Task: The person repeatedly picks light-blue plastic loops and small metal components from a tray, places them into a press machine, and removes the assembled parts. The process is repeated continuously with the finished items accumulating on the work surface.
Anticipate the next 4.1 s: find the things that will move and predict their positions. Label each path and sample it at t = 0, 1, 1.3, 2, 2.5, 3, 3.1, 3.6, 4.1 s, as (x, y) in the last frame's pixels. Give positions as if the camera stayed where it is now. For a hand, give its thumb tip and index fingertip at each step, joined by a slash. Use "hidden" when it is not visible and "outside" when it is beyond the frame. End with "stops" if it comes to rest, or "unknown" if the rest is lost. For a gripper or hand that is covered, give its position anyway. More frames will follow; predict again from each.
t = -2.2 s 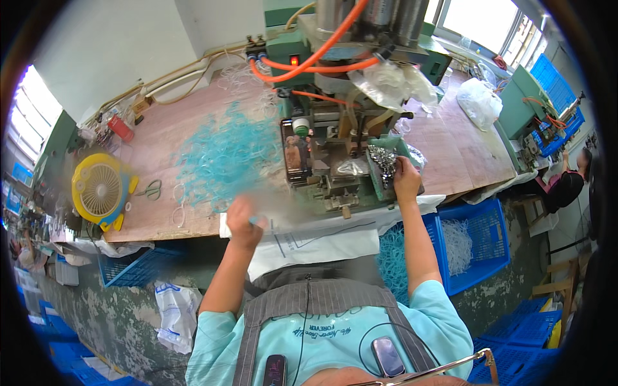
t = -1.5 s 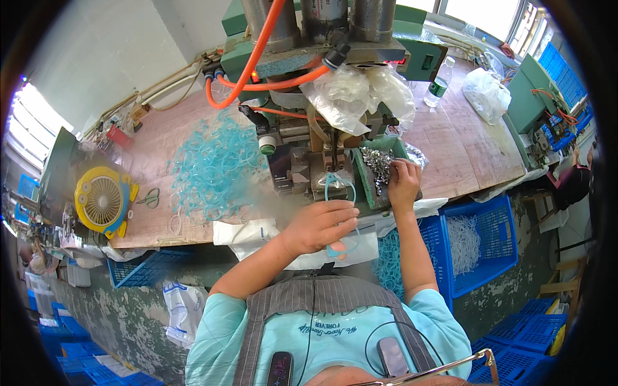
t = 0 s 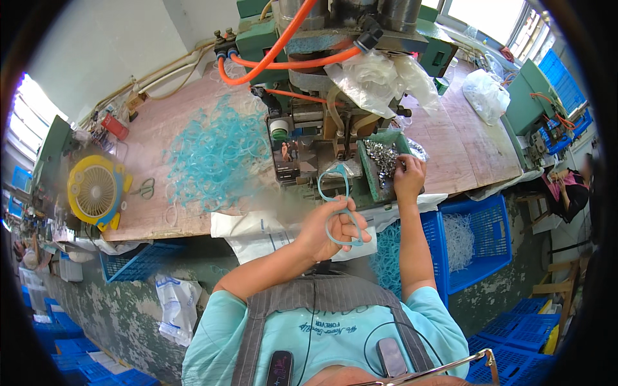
light-blue plastic eyeglass frame: hidden hidden hidden (337, 203) (332, 201) (332, 207) (343, 209) (338, 208) (304, 246)
left hand: (340, 198)/(352, 205) (209, 155)/(208, 155) (207, 153)/(204, 152) (344, 226)/(347, 202) (342, 228)/(339, 205) (339, 226)/(342, 202) (348, 234)/(352, 211) (350, 226)/(350, 208) (233, 188)/(225, 184)
right hand: (399, 161)/(399, 159) (397, 162)/(397, 159) (395, 162)/(394, 158) (349, 171)/(358, 157) (338, 163)/(356, 143) (343, 162)/(359, 144) (365, 156)/(375, 143) (391, 164)/(396, 161) (402, 162)/(401, 158)

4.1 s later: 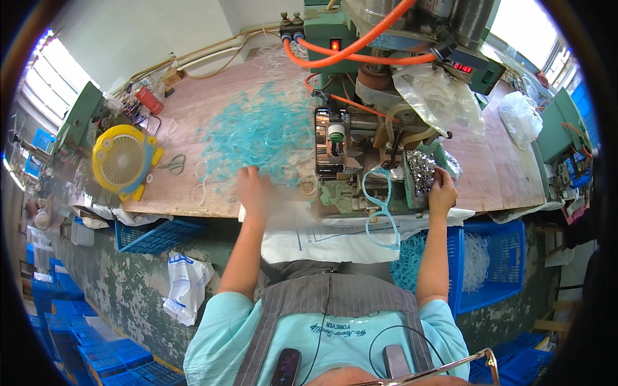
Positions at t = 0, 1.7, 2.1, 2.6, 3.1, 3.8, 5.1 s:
light-blue plastic eyeglass frame: hidden hidden hidden hidden hidden (384, 200) (382, 213)
left hand: (268, 175)/(260, 170) (381, 223)/(389, 211) (381, 222)/(389, 212) (295, 198)/(288, 189) (261, 174)/(258, 170) (376, 216)/(389, 202) (361, 216)/(363, 200)
right hand: (437, 173)/(437, 168) (420, 161)/(432, 148) (425, 173)/(429, 171) (434, 172)/(435, 170) (434, 174)/(434, 171) (393, 171)/(409, 158) (423, 173)/(428, 171)

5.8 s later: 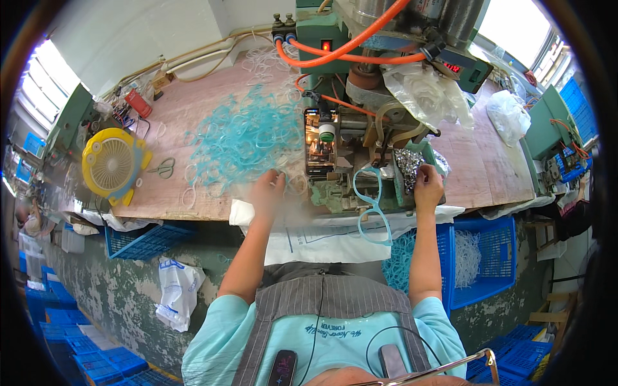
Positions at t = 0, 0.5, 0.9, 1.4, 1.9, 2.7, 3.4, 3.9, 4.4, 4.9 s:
light-blue plastic eyeglass frame: hidden (350, 184) (365, 202) (328, 139) (334, 138) (370, 205) (368, 207) (368, 207) (368, 207) hidden
light-blue plastic eyeglass frame: hidden hidden hidden hidden hidden hidden hidden (281, 159) (361, 196) (368, 203)
left hand: (281, 174)/(278, 179) (352, 196)/(359, 186) (366, 219)/(379, 206) (330, 135)/(334, 130) (332, 137)/(336, 131) (375, 222)/(382, 209) (264, 142)/(266, 140) (283, 159)/(286, 153) (367, 216)/(375, 200) (374, 224)/(382, 207)
right hand: (419, 170)/(420, 169) (401, 167)/(401, 159) (374, 163)/(393, 145) (372, 164)/(393, 145) (371, 163)/(394, 143) (418, 175)/(423, 174) (420, 168)/(423, 166) (414, 166)/(413, 163) (380, 170)/(396, 152) (406, 161)/(417, 148)

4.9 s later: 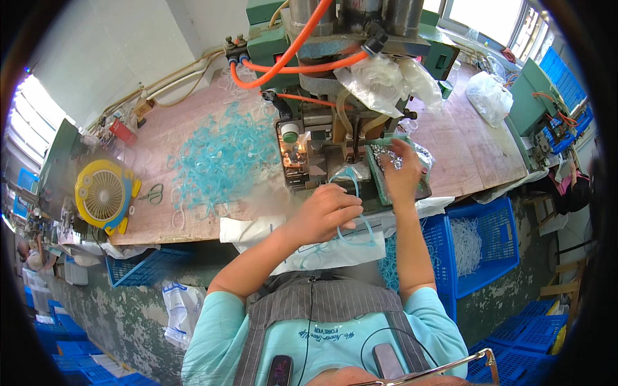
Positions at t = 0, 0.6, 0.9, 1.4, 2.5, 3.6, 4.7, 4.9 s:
left hand: (355, 228)/(361, 210) (337, 217)/(339, 199) (266, 136)/(256, 129) (239, 161)/(234, 167) (353, 232)/(359, 216) (355, 226)/(359, 211) (263, 195)/(261, 196) (263, 187)/(263, 185)
right hand: (385, 159)/(394, 144) (395, 165)/(396, 164) (396, 165)/(395, 161) (401, 164)/(401, 162) (349, 167)/(370, 146) (392, 165)/(395, 159) (398, 164)/(396, 159) (382, 164)/(380, 158)

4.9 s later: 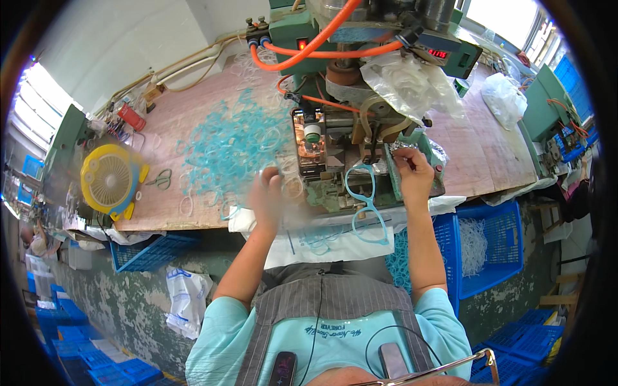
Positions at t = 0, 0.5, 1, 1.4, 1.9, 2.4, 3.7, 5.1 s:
light-blue plastic eyeglass frame: hidden (361, 197) (345, 170) (356, 195) (369, 202) (370, 205) (370, 205) hidden
left hand: (276, 176)/(275, 174) (370, 225)/(372, 201) (351, 185)/(347, 160) (366, 220)/(363, 196) (375, 227)/(374, 206) (292, 196)/(287, 183) (370, 211)/(375, 193) (370, 220)/(374, 206)
right hand: (398, 159)/(397, 152) (372, 164)/(387, 146) (366, 159)/(387, 136) (366, 160)/(385, 139) (400, 163)/(406, 154) (417, 157)/(417, 154) (375, 168)/(388, 149) (412, 157)/(417, 149)

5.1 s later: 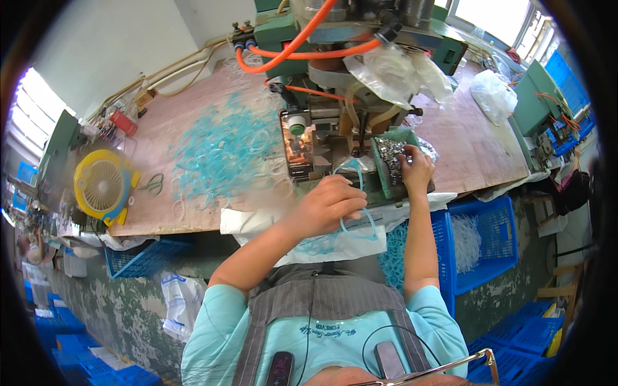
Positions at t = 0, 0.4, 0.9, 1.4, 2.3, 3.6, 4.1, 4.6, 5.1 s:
light-blue plastic eyeglass frame: hidden hidden hidden (242, 158) (359, 199) (348, 201) (348, 201) (348, 201) hidden
light-blue plastic eyeglass frame: hidden hidden hidden hidden hidden hidden (221, 157) (247, 142) (356, 199)
left hand: (359, 218)/(363, 204) (350, 213)/(355, 196) (210, 159)/(205, 164) (252, 152)/(246, 142) (361, 226)/(365, 207) (214, 171)/(213, 171) (201, 140)/(211, 148) (246, 139)/(247, 141) (359, 217)/(365, 205)
right hand: (401, 155)/(406, 148) (400, 157)/(402, 156) (406, 157)/(405, 153) (394, 153)/(392, 148) (371, 156)/(383, 142) (408, 158)/(408, 154) (389, 159)/(390, 151) (357, 159)/(377, 141) (402, 149)/(410, 142)

